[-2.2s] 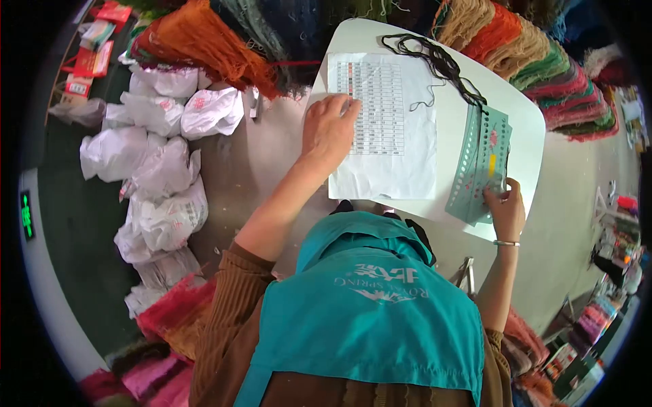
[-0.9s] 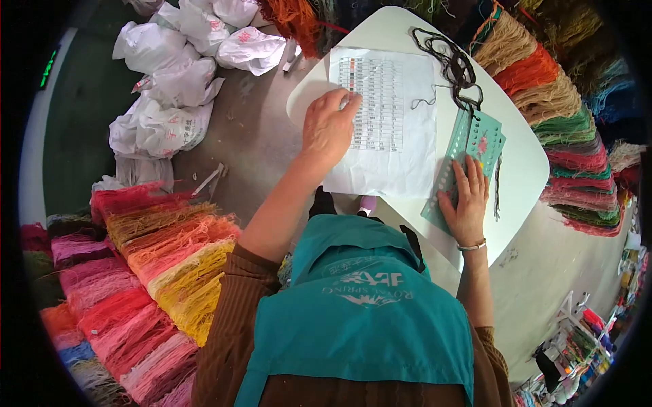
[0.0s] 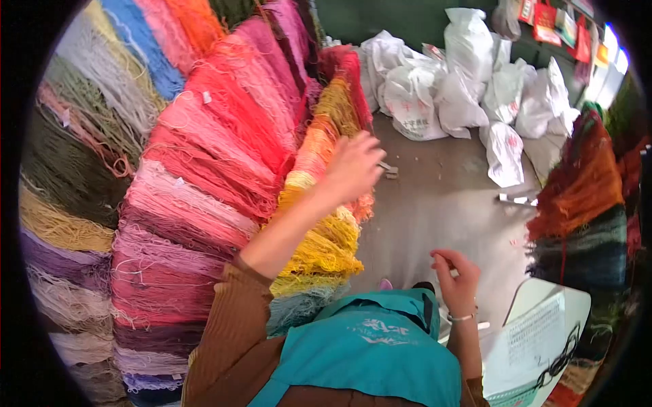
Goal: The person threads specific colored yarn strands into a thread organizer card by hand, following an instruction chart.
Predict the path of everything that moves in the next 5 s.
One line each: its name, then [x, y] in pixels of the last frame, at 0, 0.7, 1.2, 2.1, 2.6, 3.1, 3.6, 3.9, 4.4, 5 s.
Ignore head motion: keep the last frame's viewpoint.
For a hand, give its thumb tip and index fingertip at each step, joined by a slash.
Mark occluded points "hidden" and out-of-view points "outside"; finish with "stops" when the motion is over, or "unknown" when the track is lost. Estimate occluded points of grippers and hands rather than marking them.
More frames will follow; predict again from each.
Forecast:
bunch of coral-pink yarn strands: hidden hidden hidden hidden [200, 168] [474, 205] [320, 175] hidden hidden hidden
left hand: [378, 170]/[381, 151] [290, 137]/[286, 123] [149, 130]/[149, 115] [146, 168]/[148, 135] [153, 162]/[149, 144] [154, 159]/[150, 142] [152, 162]/[151, 140] [151, 163]/[150, 141] [151, 161]/[150, 141] [154, 158]/[150, 140]
right hand: [440, 259]/[438, 254] [362, 163]/[359, 159] [252, 105]/[241, 101] [196, 177]/[195, 171] [208, 172]/[204, 174] [492, 209]/[497, 210] [264, 181]/[261, 179] [198, 168]/[200, 162] [204, 170]/[201, 170] [204, 177]/[203, 183]

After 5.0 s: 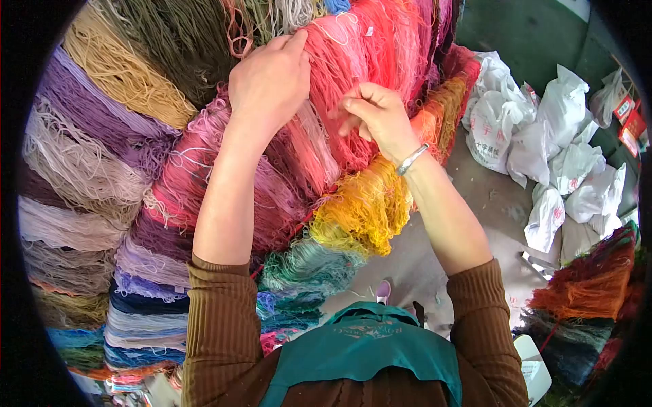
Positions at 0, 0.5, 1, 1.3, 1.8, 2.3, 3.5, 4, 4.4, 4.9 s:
bunch of coral-pink yarn strands: hidden hidden [414, 181] [466, 215] [534, 275] [429, 180] [551, 311] [530, 263] [477, 232] hidden
left hand: [302, 52]/[302, 34] [302, 54]/[302, 34] [297, 56]/[300, 37] [301, 55]/[302, 36] [300, 56]/[303, 36] [306, 57]/[305, 33] [473, 287]/[472, 288] [446, 233]/[458, 219] [305, 52]/[300, 35] [300, 53]/[298, 35]
right hand: [346, 102]/[342, 107] [349, 104]/[354, 109] [426, 194]/[419, 188] [475, 229]/[472, 223] [537, 257]/[535, 256] [434, 173]/[425, 174] [608, 314]/[602, 319] [566, 235]/[559, 237] [380, 140]/[376, 132] [336, 106]/[339, 102]

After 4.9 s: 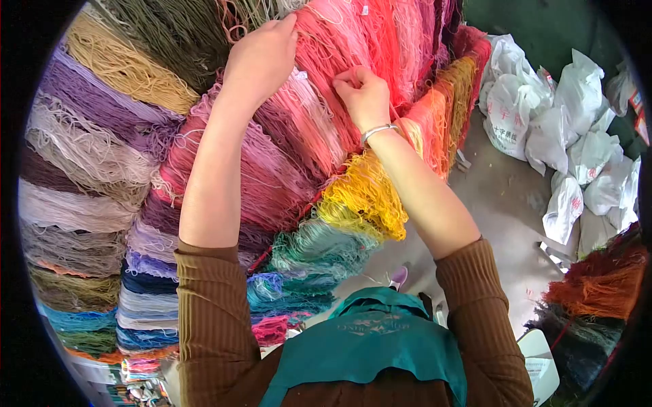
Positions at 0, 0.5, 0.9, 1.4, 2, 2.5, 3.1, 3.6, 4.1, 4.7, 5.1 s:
bunch of coral-pink yarn strands: hidden hidden hidden [480, 206] [537, 221] [398, 115] [367, 81] [459, 172] [540, 272] [548, 272] [512, 303]
left hand: [293, 34]/[292, 18] [293, 35]/[291, 18] [295, 33]/[289, 21] [298, 33]/[293, 21] [296, 32]/[291, 22] [296, 33]/[291, 22] [296, 33]/[292, 22] [301, 32]/[295, 18] [297, 30]/[292, 17] [537, 283]/[540, 288] [559, 279]/[556, 293]
right hand: [336, 84]/[340, 81] [359, 86]/[360, 87] [369, 109]/[370, 104] [500, 211]/[498, 208] [503, 173]/[508, 182] [335, 81]/[341, 76] [352, 84]/[348, 83] [471, 167]/[468, 160] [552, 272]/[552, 277] [555, 285]/[550, 283] [484, 313]/[482, 310]

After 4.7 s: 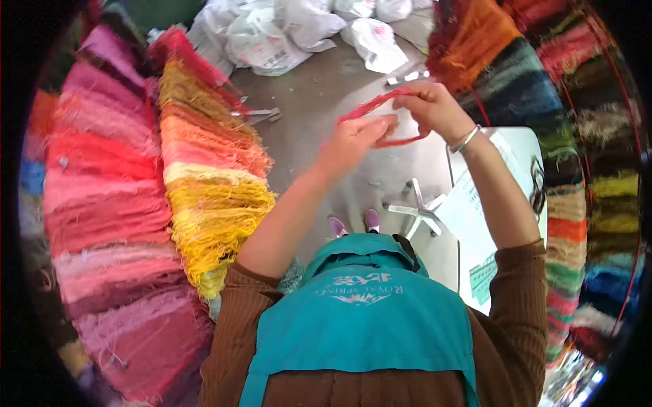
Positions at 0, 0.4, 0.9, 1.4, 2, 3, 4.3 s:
white paper instruction chart: [471, 209] [471, 209] [471, 209] [471, 209] [491, 184] [471, 160] [579, 210]
bunch of coral-pink yarn strands: [379, 104] [390, 159] [439, 96] [456, 161] [443, 186] [465, 117] [471, 163]
left hand: [380, 124]/[393, 121] [397, 95]/[410, 105] [429, 8]/[447, 15] [465, 143]/[473, 150] [451, 156]/[455, 164] [470, 135]/[477, 128] [483, 131]/[486, 145]
right hand: [400, 102]/[395, 106] [388, 189]/[385, 190] [392, 229]/[393, 228] [444, 227]/[443, 222] [463, 209]/[484, 192] [510, 197]/[510, 198] [588, 235]/[595, 242]

